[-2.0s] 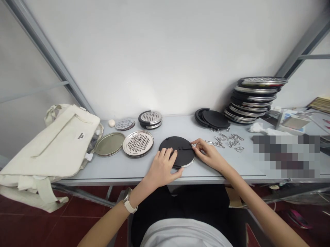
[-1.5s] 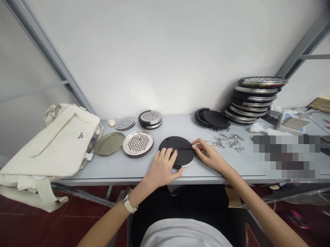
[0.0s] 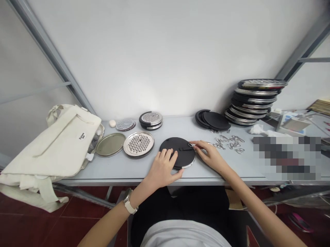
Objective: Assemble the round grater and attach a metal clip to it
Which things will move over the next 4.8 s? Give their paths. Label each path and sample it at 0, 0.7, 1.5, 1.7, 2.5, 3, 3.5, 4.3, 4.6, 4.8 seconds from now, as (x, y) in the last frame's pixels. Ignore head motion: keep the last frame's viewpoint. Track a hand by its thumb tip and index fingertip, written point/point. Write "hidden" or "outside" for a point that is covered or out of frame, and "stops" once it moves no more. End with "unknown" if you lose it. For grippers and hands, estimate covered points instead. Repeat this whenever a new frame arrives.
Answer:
right hand: (195, 147)/(189, 144) (196, 146)/(193, 147) (195, 147)/(189, 145) (194, 149)/(189, 146) (193, 149)/(189, 147) (194, 149)/(190, 148) (194, 150)/(191, 149) (193, 150)/(193, 149) stops

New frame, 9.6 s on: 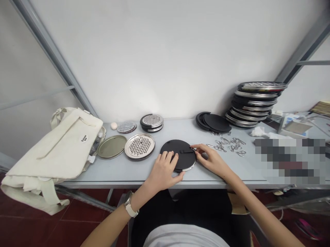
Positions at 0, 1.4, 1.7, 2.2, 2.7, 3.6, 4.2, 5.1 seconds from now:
right hand: (196, 152)/(190, 148) (197, 151)/(192, 146) (196, 151)/(189, 148) (196, 151)/(193, 151) (200, 148)/(199, 146) (199, 147)/(198, 147) (199, 147)/(195, 149) (198, 149)/(193, 150)

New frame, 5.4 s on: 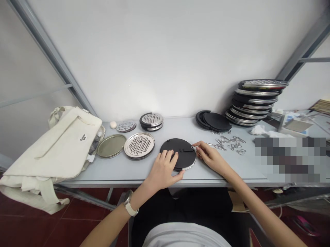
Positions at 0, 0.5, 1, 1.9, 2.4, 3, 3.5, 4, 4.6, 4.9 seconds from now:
right hand: (198, 148)/(193, 149) (196, 149)/(191, 148) (196, 150)/(190, 146) (197, 150)/(189, 145) (198, 149)/(188, 144) (197, 149)/(193, 149) (197, 149)/(191, 147) stops

